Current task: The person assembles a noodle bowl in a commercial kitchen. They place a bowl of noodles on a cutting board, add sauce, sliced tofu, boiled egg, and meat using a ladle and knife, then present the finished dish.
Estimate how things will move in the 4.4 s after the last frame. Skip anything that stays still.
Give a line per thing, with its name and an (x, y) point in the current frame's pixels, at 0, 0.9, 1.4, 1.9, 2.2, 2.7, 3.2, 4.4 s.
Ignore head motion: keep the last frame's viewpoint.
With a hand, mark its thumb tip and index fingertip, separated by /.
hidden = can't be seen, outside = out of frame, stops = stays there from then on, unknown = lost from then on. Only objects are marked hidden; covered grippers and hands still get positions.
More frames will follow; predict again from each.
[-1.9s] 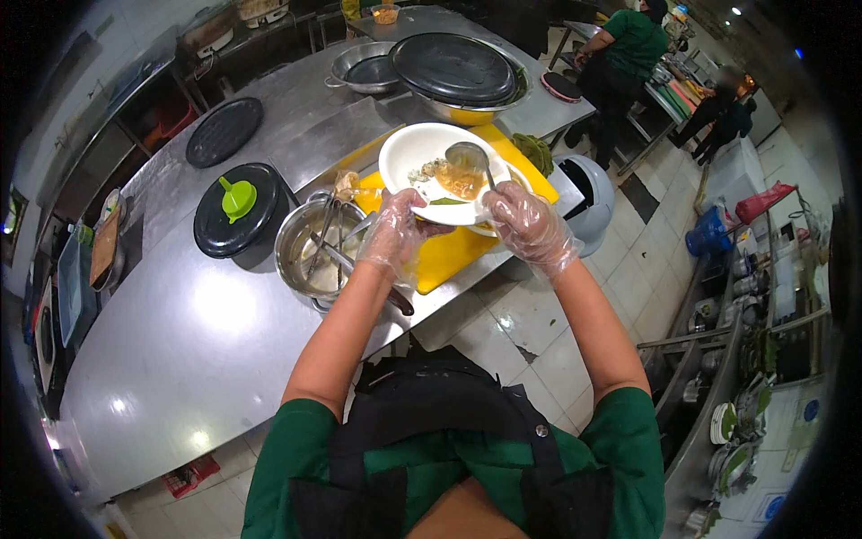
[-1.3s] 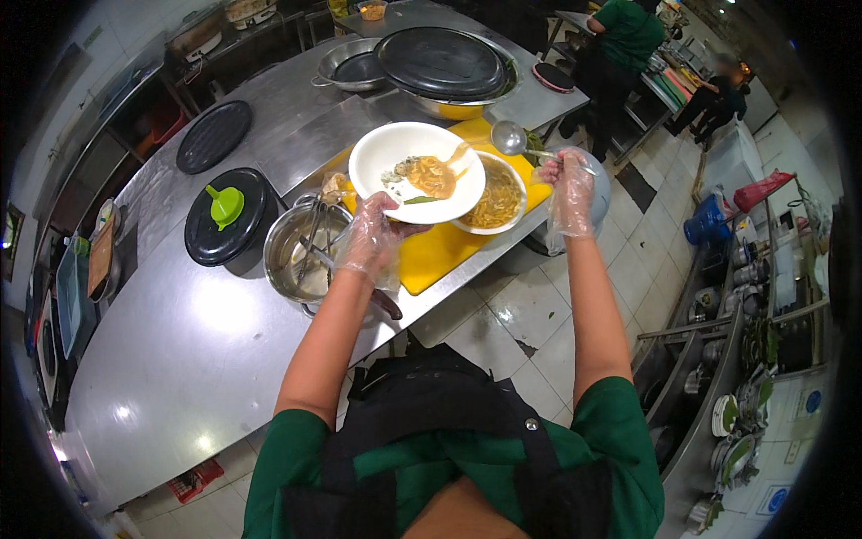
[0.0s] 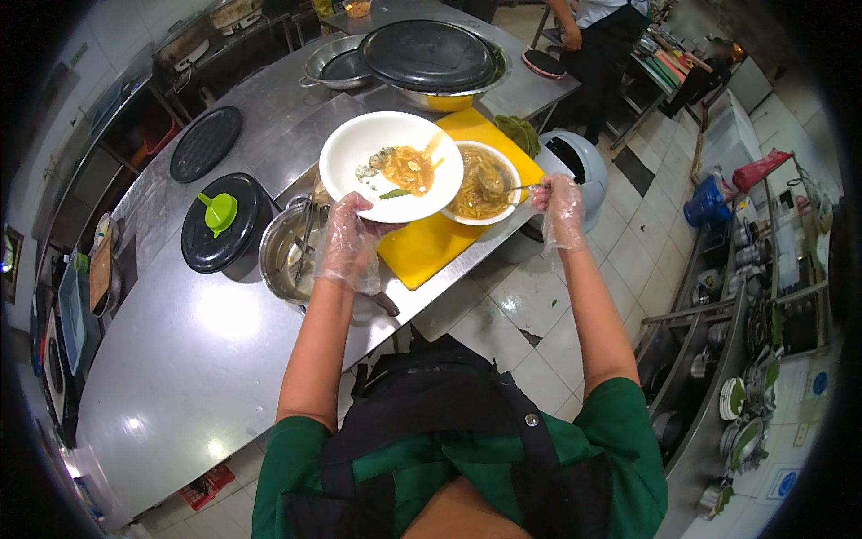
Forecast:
white bowl with sauce remnants: (391, 167) (418, 163) (411, 159) (380, 152) (296, 179) (129, 235) (164, 214) (324, 105)
metal ladle: (490, 187) (445, 144) (440, 148) (418, 134) (322, 164) (130, 243) (164, 218) (324, 111)
left hand: (369, 202)/(378, 182) (393, 191)/(405, 175) (382, 192)/(398, 170) (354, 193)/(371, 167) (274, 232)/(286, 197) (130, 261)/(127, 243) (166, 222)/(176, 222) (282, 129)/(254, 78)
right hand: (555, 174)/(544, 181) (482, 187)/(478, 178) (483, 205)/(473, 196) (487, 201)/(481, 199) (414, 225)/(396, 144) (576, 207)/(584, 193) (551, 268)/(561, 258) (650, 185)/(642, 197)

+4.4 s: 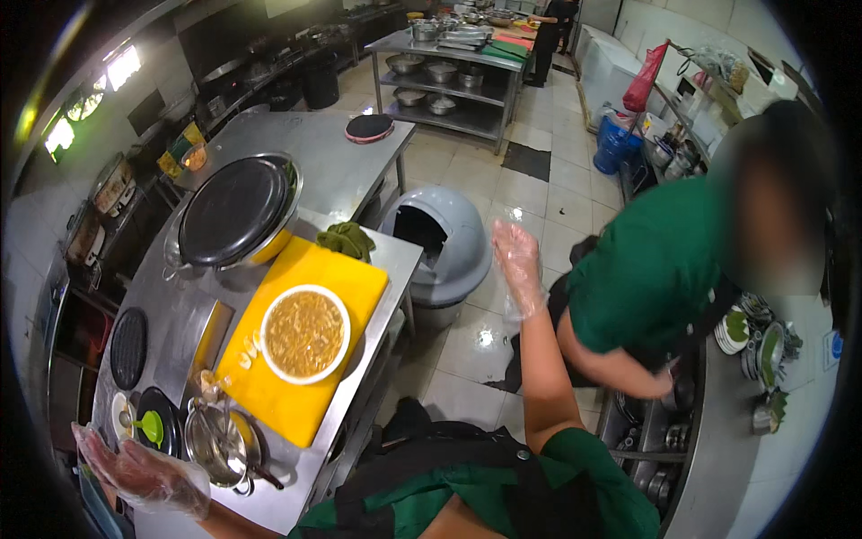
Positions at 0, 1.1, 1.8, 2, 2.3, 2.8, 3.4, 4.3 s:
spare disposable plastic glove: hidden hidden hidden hidden hidden (440, 10) (429, 30) (462, 12)
left hand: (115, 446)/(86, 434) (448, 164)/(447, 142) (482, 82)/(483, 69) (505, 71)/(510, 60) (477, 58)/(477, 48) (436, 39)/(431, 38) (422, 33)/(418, 36) (456, 15)/(456, 16)
right hand: (496, 224)/(494, 242) (611, 291)/(611, 290) (607, 219)/(608, 225) (596, 208)/(596, 214) (573, 170)/(574, 174) (520, 49)/(520, 45) (519, 45)/(522, 47) (474, 17)/(469, 25)

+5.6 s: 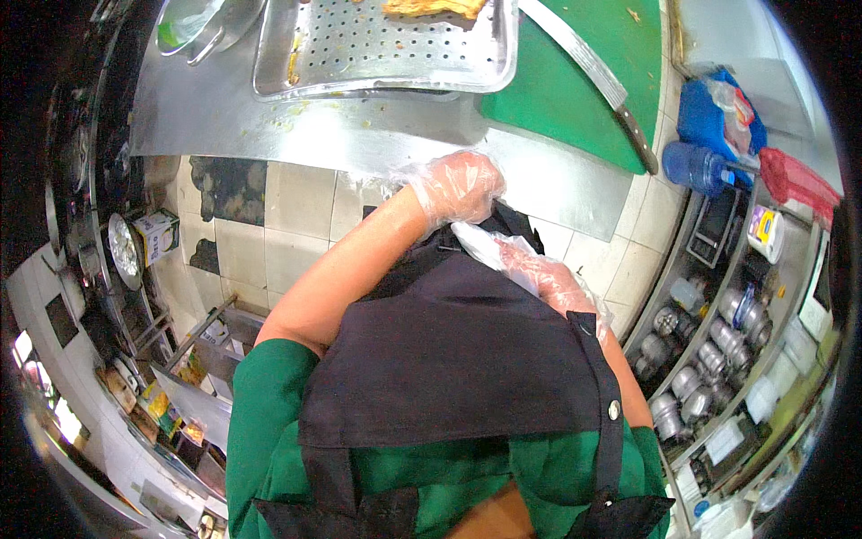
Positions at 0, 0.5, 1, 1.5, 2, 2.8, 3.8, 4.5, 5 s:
spare disposable plastic glove: (485, 247) (507, 242) (525, 239) (525, 239) (525, 239) (515, 251) (528, 232) stops
large chef's knife: (599, 75) (599, 75) (581, 74) (613, 115) (622, 109) (655, 172) (602, 97) (586, 90) (571, 92)
slab of fried meat: (434, 7) (434, 7) (448, 6) (614, 62) (569, 113) stops
left hand: (482, 203)/(482, 198) (509, 146)/(505, 142) (431, 15)/outside (590, 77)/(606, 43) (541, 131)/(543, 83) (512, 248)/(505, 235) (536, 123)/(544, 89) stops
right hand: (514, 286)/(496, 253) (501, 247)/(490, 226) (610, 139)/(617, 109) (622, 148)/(629, 129) (614, 183)/(621, 177) (636, 224)/(637, 226) (592, 156)/(594, 163) (579, 150)/(583, 158) (568, 149)/(571, 159)

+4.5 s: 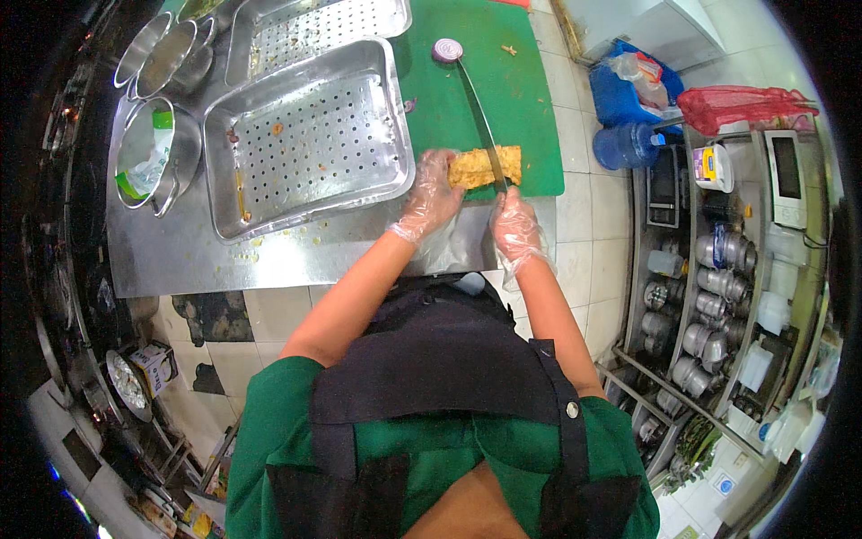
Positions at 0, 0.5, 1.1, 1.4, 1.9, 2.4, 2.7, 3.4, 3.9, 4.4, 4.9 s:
large chef's knife: (488, 141) (473, 151) (471, 150) (493, 122) (461, 146) (565, 182) (573, 187) (557, 216) (570, 149) (472, 134) hidden
slab of fried meat: (483, 167) (484, 170) (484, 170) (480, 167) (483, 166) (483, 165) (495, 156) (506, 145) (440, 104) (327, 326) (453, 497)
left hand: (459, 185)/(451, 156) (456, 185)/(451, 161) (457, 183)/(449, 159) (455, 187)/(442, 161) (453, 186)/(443, 167) (496, 194)/(433, 154) (524, 174)/(460, 124) (548, 156)/(470, 108) (391, 146)/(398, 56) (276, 359)/(273, 248) (445, 510)/(405, 498)
right hand: (499, 197)/(505, 201) (488, 200)/(495, 206) (487, 197)/(496, 200) (501, 188)/(510, 193) (475, 193)/(482, 202) (593, 216)/(590, 234) (599, 203)/(610, 224) (567, 218)/(571, 236) (607, 216)/(609, 228) (509, 159)/(511, 136) (426, 472)/(396, 464)

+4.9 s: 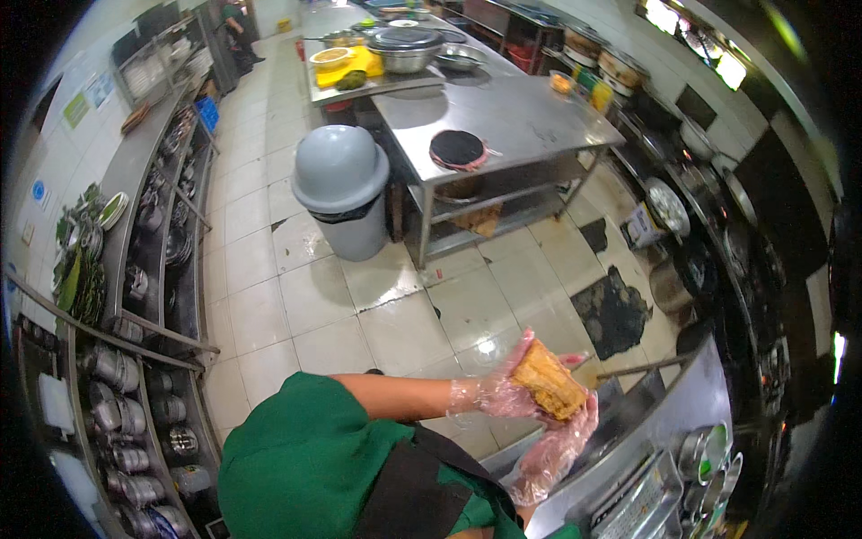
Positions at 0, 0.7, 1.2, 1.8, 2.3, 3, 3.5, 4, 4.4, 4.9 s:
slab of fried meat: (548, 381) (285, 181) (257, 108) (258, 77) (274, 44) (322, 27) (327, 49) stops
left hand: (523, 327)/(582, 359) (317, 200)/(298, 164) (216, 132)/(206, 129) (262, 72)/(267, 78) (270, 49)/(289, 49) (327, 27)/(339, 29) (333, 50)/(341, 53) (332, 63)/(340, 55) (326, 64)/(331, 64) (322, 67)/(327, 68)
right hand: (585, 414)/(591, 395) (315, 177)/(295, 172) (280, 100)/(261, 104) (278, 74)/(274, 80) (274, 50)/(288, 45) (324, 40)/(328, 41) (322, 54)/(325, 57) (338, 42)/(342, 44) (380, 46)/(383, 44) (396, 34)/(398, 34)

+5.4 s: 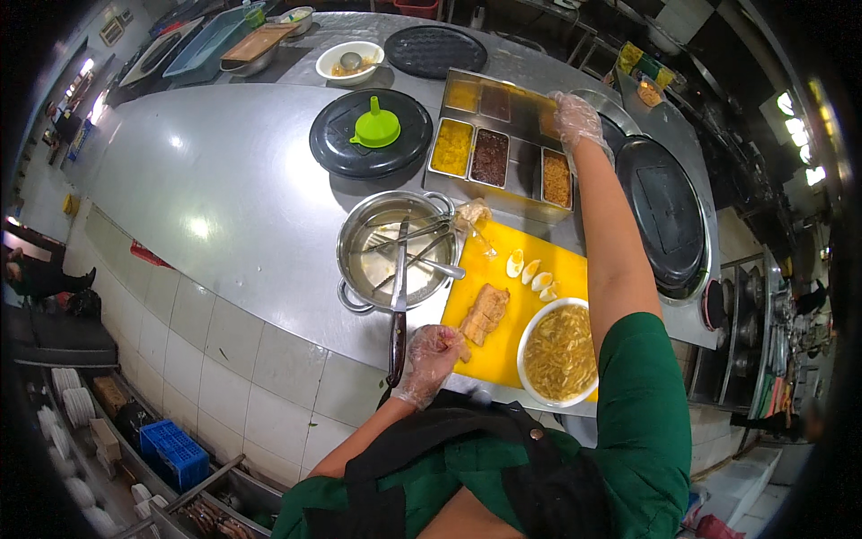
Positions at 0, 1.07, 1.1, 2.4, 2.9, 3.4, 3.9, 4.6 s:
wooden-handled knife: (400, 299) (400, 299) (400, 299) (400, 299) (400, 299) (415, 321) (518, 343) (608, 307)
left hand: (459, 345)/(453, 337) (422, 352)/(411, 336) (422, 353)/(412, 337) (491, 344)/(496, 322) (396, 389)/(403, 361) (354, 332)/(355, 319) (462, 370)/(461, 334) (514, 295)/(519, 262)
right hand: (562, 117)/(554, 98) (561, 174)/(556, 166) (560, 173)/(557, 166) (620, 329)/(620, 320) (514, 344)/(509, 333) (431, 379)/(436, 374) (530, 426)/(536, 405) (589, 381)/(590, 362)

